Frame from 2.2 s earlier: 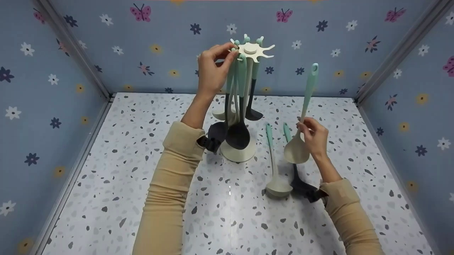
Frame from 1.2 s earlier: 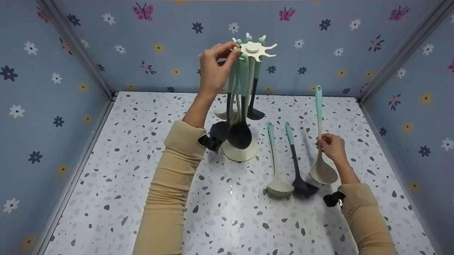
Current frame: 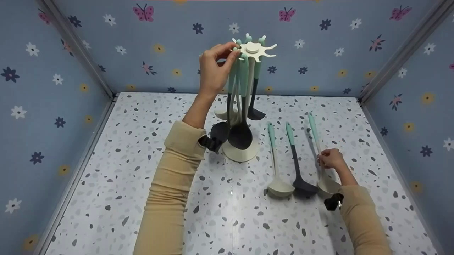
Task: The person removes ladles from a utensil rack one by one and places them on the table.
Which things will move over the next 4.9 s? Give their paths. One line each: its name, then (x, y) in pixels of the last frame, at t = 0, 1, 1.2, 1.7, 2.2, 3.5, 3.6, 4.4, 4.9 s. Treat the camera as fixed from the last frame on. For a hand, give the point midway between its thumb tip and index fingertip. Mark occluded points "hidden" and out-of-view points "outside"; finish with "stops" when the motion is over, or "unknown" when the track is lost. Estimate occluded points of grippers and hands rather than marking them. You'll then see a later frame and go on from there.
right hand: (313, 153) (313, 156) (314, 156) (313, 158) (314, 157) (275, 118) (273, 115) (254, 96) (249, 93)

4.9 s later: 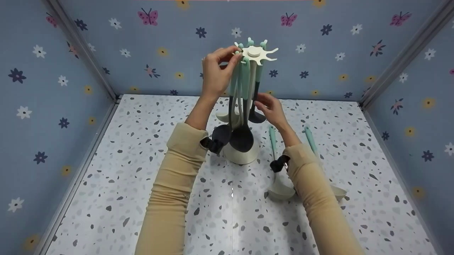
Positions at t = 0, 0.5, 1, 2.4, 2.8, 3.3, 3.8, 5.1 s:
black ladle with mint handle: (256, 89) (257, 89) (259, 89) (297, 87) (318, 95) (337, 110) (344, 123) (344, 151)
right hand: (250, 96) (249, 97) (251, 97) (288, 97) (309, 104) (329, 117) (336, 129) (339, 155)

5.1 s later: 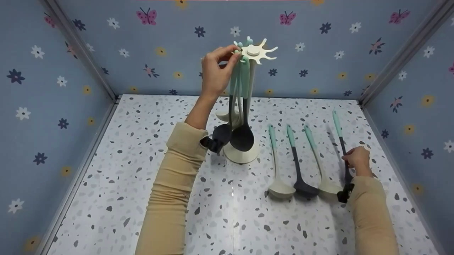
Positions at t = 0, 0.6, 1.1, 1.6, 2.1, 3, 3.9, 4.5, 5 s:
black ladle with mint handle: (344, 149) (341, 157) (341, 160) stops
right hand: (339, 153) (337, 161) (337, 166) (336, 167) (334, 153) (306, 122) (291, 87) (281, 66) (265, 57)

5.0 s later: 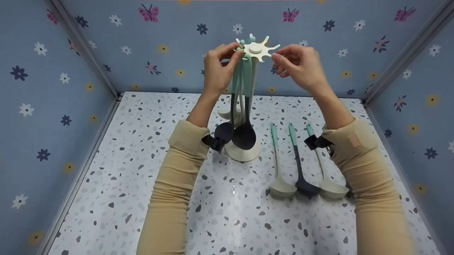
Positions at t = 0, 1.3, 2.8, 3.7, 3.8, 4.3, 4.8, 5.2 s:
left hand: (238, 47) (239, 47) (229, 57) (238, 108) (239, 109) (244, 111) (245, 111) (245, 116)
right hand: (267, 55) (257, 54) stops

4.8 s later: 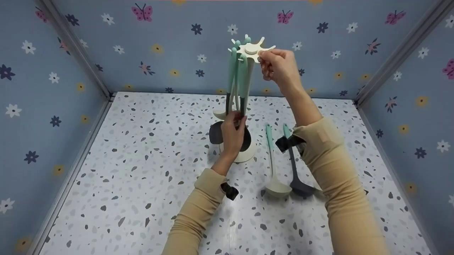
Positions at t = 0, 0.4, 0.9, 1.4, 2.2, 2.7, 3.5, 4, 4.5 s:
black ladle with mint handle: (243, 105) (243, 108) (243, 110) (239, 110) (221, 115) (209, 123) (199, 138) (200, 148) (204, 153)
left hand: (240, 112) (240, 117) (240, 118) (237, 119) (220, 123) (207, 132) (195, 145) (193, 152) (196, 155)

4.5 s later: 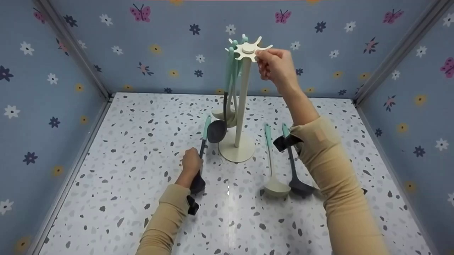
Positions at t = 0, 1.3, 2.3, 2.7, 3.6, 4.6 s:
black ladle with mint handle: (201, 152) (202, 156) (200, 174) stops
left hand: (195, 155) (196, 156) (196, 133) (206, 122) (220, 109) (223, 109)

